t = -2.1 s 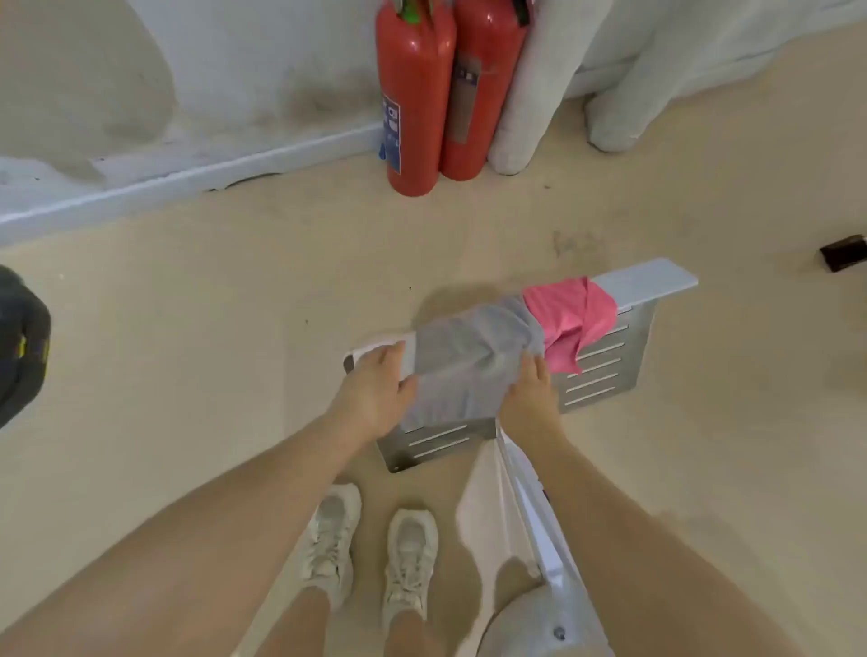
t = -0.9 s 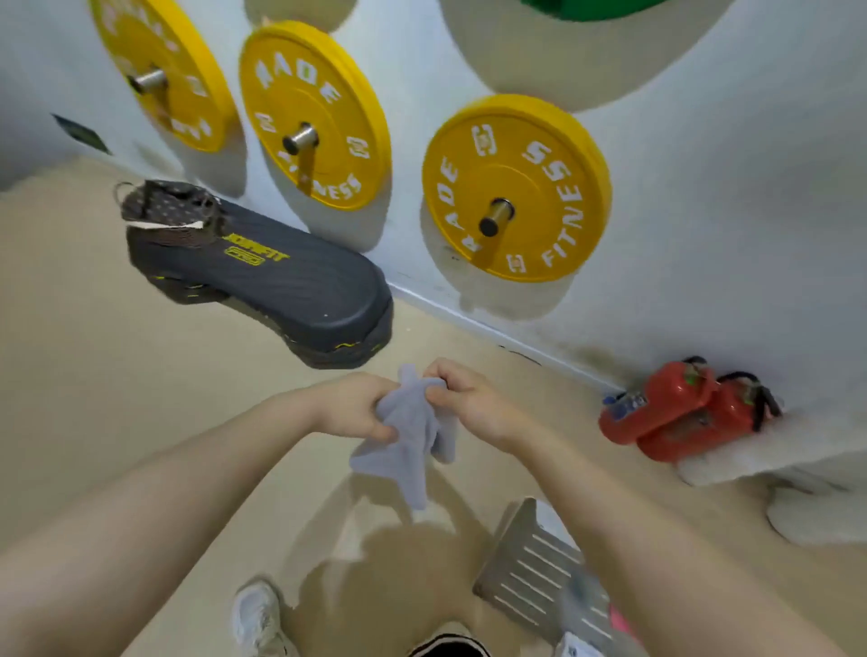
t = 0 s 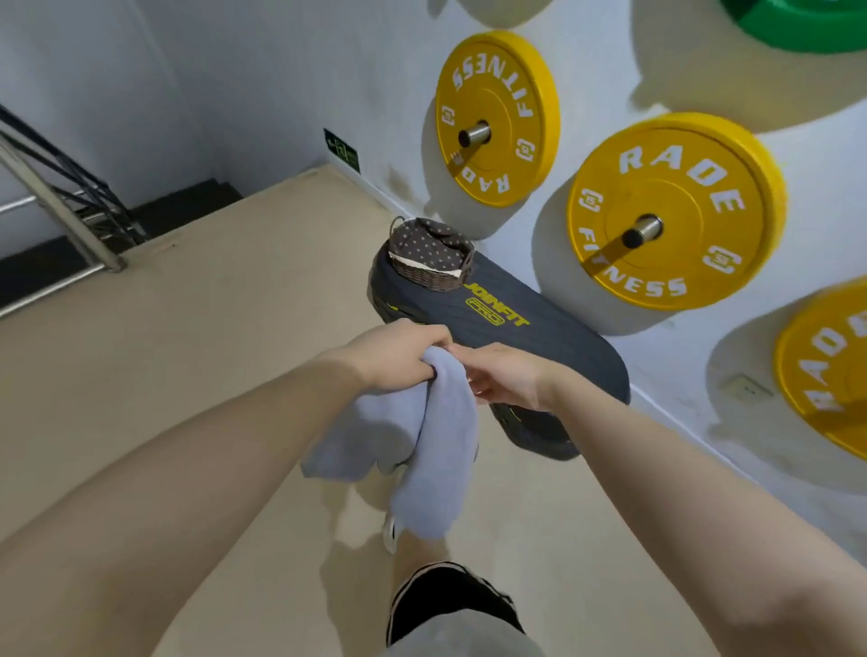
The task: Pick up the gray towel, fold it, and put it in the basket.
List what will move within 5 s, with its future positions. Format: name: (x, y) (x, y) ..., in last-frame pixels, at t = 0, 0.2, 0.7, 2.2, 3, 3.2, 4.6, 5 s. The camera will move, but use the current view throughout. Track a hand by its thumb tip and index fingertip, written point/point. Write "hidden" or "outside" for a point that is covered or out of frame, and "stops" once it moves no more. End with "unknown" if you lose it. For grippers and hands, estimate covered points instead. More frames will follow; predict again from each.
gray towel: (413, 433) (413, 310) (463, 214) (551, 288) (517, 351) (518, 349) (497, 334) (502, 336)
left hand: (428, 359)/(441, 357) (429, 286)/(446, 276) (475, 189)/(467, 187) (519, 264)/(512, 263) (506, 308)/(506, 304) (489, 321)/(479, 322) (520, 340)/(530, 342) (525, 352)/(542, 352)
right hand: (440, 349)/(432, 380) (442, 283)/(441, 293) (489, 187)/(485, 199) (594, 321)/(591, 328) (537, 315)/(535, 317) (503, 311)/(502, 313) (540, 358)/(541, 363) (533, 364)/(531, 369)

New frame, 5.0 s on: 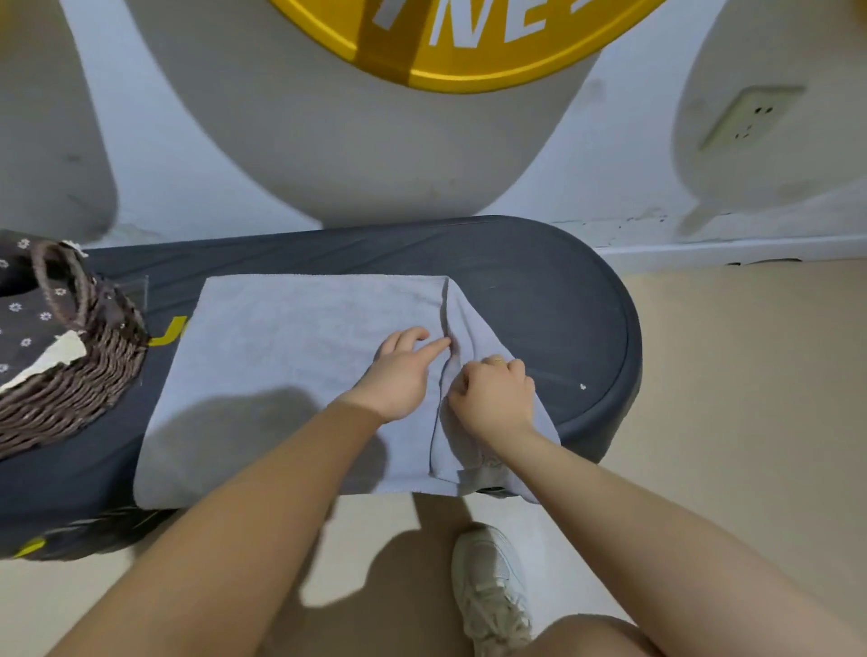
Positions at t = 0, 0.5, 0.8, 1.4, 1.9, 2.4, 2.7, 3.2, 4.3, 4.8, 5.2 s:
gray towel: (345, 379) (380, 385) (390, 378) (400, 372) (424, 371) (410, 379) (379, 378) (341, 378) (302, 403) (306, 414) (298, 404)
left hand: (420, 365)/(446, 333) (472, 316)/(460, 279) (474, 307)/(460, 266) (550, 385)/(540, 331) (591, 388)/(604, 355) (602, 360)/(609, 369) (542, 371)/(553, 380) (435, 352)/(440, 375) (158, 436)/(169, 448) (134, 444)/(132, 465) (171, 387)/(177, 394)
right hand: (460, 377)/(468, 390) (569, 286)/(571, 292) (591, 243)/(581, 242) (632, 379)/(636, 378) (623, 418)/(622, 418) (609, 388)/(571, 378) (603, 317)/(602, 302) (511, 238)/(483, 207) (215, 251)/(219, 261) (217, 271)/(228, 273) (252, 275)/(270, 270)

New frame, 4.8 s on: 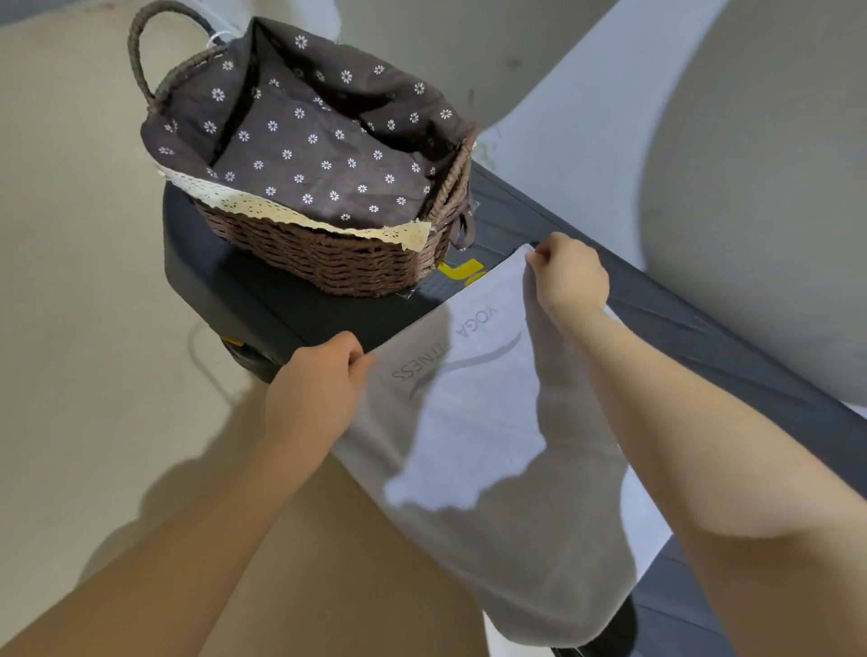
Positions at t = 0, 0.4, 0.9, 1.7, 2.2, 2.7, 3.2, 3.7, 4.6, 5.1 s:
gray towel: (508, 454) (515, 440) (532, 440) (613, 459) (671, 448) (692, 466) (690, 465) (694, 484) (632, 481) (632, 482)
left hand: (369, 347)/(353, 362) (440, 331)/(434, 337) (536, 261)/(546, 263) (642, 262)/(621, 262) (575, 309)/(555, 296) (496, 429)/(480, 420) (493, 415)/(460, 410) (501, 423)/(482, 425) (426, 434)/(419, 450) (430, 439)/(403, 448)
right hand: (541, 248)/(542, 254) (573, 280)/(586, 285) (724, 414)/(712, 415) outside/(856, 417) (834, 518)/(820, 489) (768, 639)/(793, 624) outside outside (468, 379)/(465, 382) (518, 345)/(513, 330)

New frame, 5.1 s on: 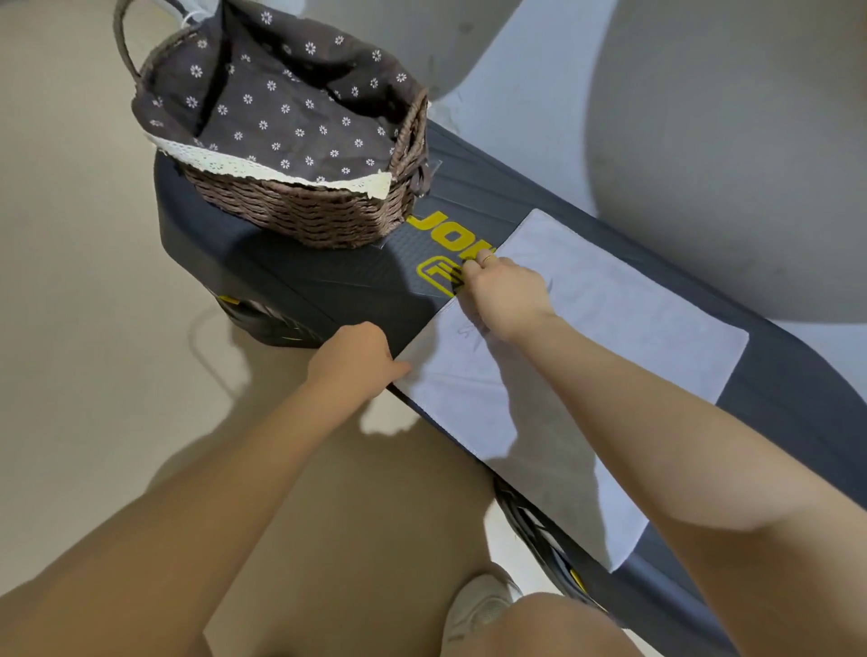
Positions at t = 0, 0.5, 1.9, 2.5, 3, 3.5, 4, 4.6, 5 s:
gray towel: (569, 379) (563, 384) (571, 366) (570, 369) (577, 359) (584, 408) (580, 366) (589, 360) (589, 360)
left hand: (405, 363)/(383, 371) (485, 334)/(471, 314) (547, 454)/(567, 358) (509, 498)/(565, 414) (465, 394)/(485, 386) (488, 381)/(483, 365) (503, 265)/(482, 281) (563, 313)/(560, 299) (555, 382)/(555, 294)
right hand: (477, 280)/(473, 270) (548, 210)/(550, 208) (564, 458)/(589, 406) (616, 531)/(609, 501) (647, 497)/(647, 491) (756, 505)/(760, 542) (727, 358)/(724, 388) (650, 338)/(656, 316) (658, 381)/(697, 351)

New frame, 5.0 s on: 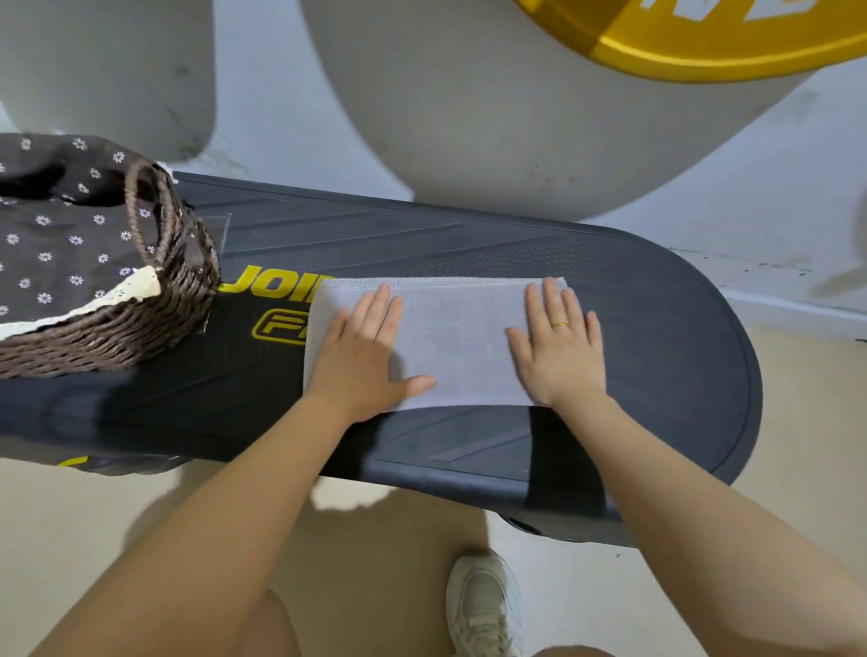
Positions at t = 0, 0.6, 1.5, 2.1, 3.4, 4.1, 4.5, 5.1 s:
gray towel: (454, 341) (440, 345) (404, 345) (398, 345) (377, 345) (378, 348) (378, 346) (320, 341)
left hand: (432, 373)/(395, 293) (528, 372)/(514, 305) (449, 338)/(447, 302) (456, 327)/(448, 287) (348, 364)/(330, 315) (380, 364)/(379, 305) (382, 370)/(375, 327) (321, 344)/(310, 289)
right hand: (515, 325)/(535, 282) (560, 348)/(576, 341) (464, 324)/(456, 305) (462, 298)/(467, 263) (387, 286)/(413, 242) (432, 337)/(450, 313) (416, 347)/(420, 349) (328, 352)/(320, 339)

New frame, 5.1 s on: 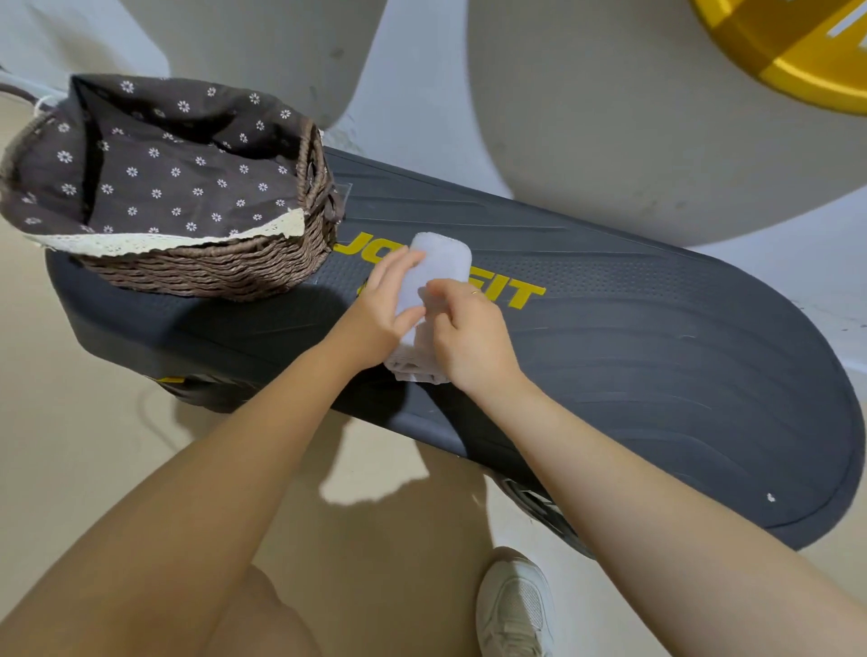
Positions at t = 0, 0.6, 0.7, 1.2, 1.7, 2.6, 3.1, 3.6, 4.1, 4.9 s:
gray towel: (429, 306) (430, 316) (431, 316) (434, 309) (401, 243) (77, 109) (110, 175) (124, 183) (141, 161) hidden
brown wicker basket with floral lining: (176, 187) (176, 187) (176, 187) (176, 187) (176, 187) (176, 187) (176, 187) (189, 174) (224, 185) outside
left hand: (426, 310)/(423, 259) (445, 368)/(426, 264) (443, 368)/(425, 262) (445, 363)/(419, 262) (350, 285)/(370, 201) (58, 137)/(21, 82) (111, 194)/(77, 170) (43, 203)/(31, 168) (69, 174)/(70, 146) outside
right hand: (440, 316)/(429, 305) (434, 277)/(463, 241) (434, 293)/(467, 252) (413, 328)/(456, 327) (426, 262)/(410, 227) (80, 69)/(57, 43) (129, 148)/(100, 120) (131, 193)/(152, 150) (118, 173)/(167, 134) outside

